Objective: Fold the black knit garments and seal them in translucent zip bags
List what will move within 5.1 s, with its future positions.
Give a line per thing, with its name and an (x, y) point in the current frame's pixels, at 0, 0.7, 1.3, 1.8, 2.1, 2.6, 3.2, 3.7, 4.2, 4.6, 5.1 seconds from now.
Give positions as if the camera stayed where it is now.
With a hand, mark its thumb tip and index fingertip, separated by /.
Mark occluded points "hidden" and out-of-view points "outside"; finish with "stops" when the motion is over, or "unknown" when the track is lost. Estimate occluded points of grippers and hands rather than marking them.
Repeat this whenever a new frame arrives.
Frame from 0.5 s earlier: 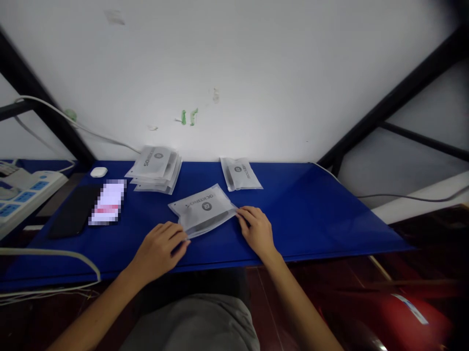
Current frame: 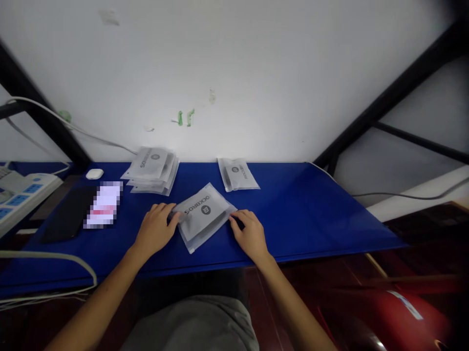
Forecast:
translucent zip bag with logo: (203, 214) (198, 216) (198, 219) (196, 224) (198, 229) (194, 229) (136, 236) (133, 231) stops
left hand: (178, 212)/(176, 205) (168, 223)/(174, 216) (182, 209)/(182, 201) (181, 203)/(180, 205) (181, 203)/(182, 205) (170, 201)/(171, 207) (115, 203)/(118, 208) (186, 222)/(185, 205) (196, 228)/(196, 220) (194, 223)/(192, 210) (196, 229)/(193, 209)
right hand: (232, 217)/(229, 217) (221, 216)/(220, 211) (214, 214)/(212, 208) (208, 211)/(209, 212) (208, 215)/(208, 213) (211, 213)/(210, 215) (227, 208)/(227, 210) (220, 205)/(223, 193) (215, 215)/(213, 205) (210, 224)/(209, 206) (209, 231)/(210, 211)

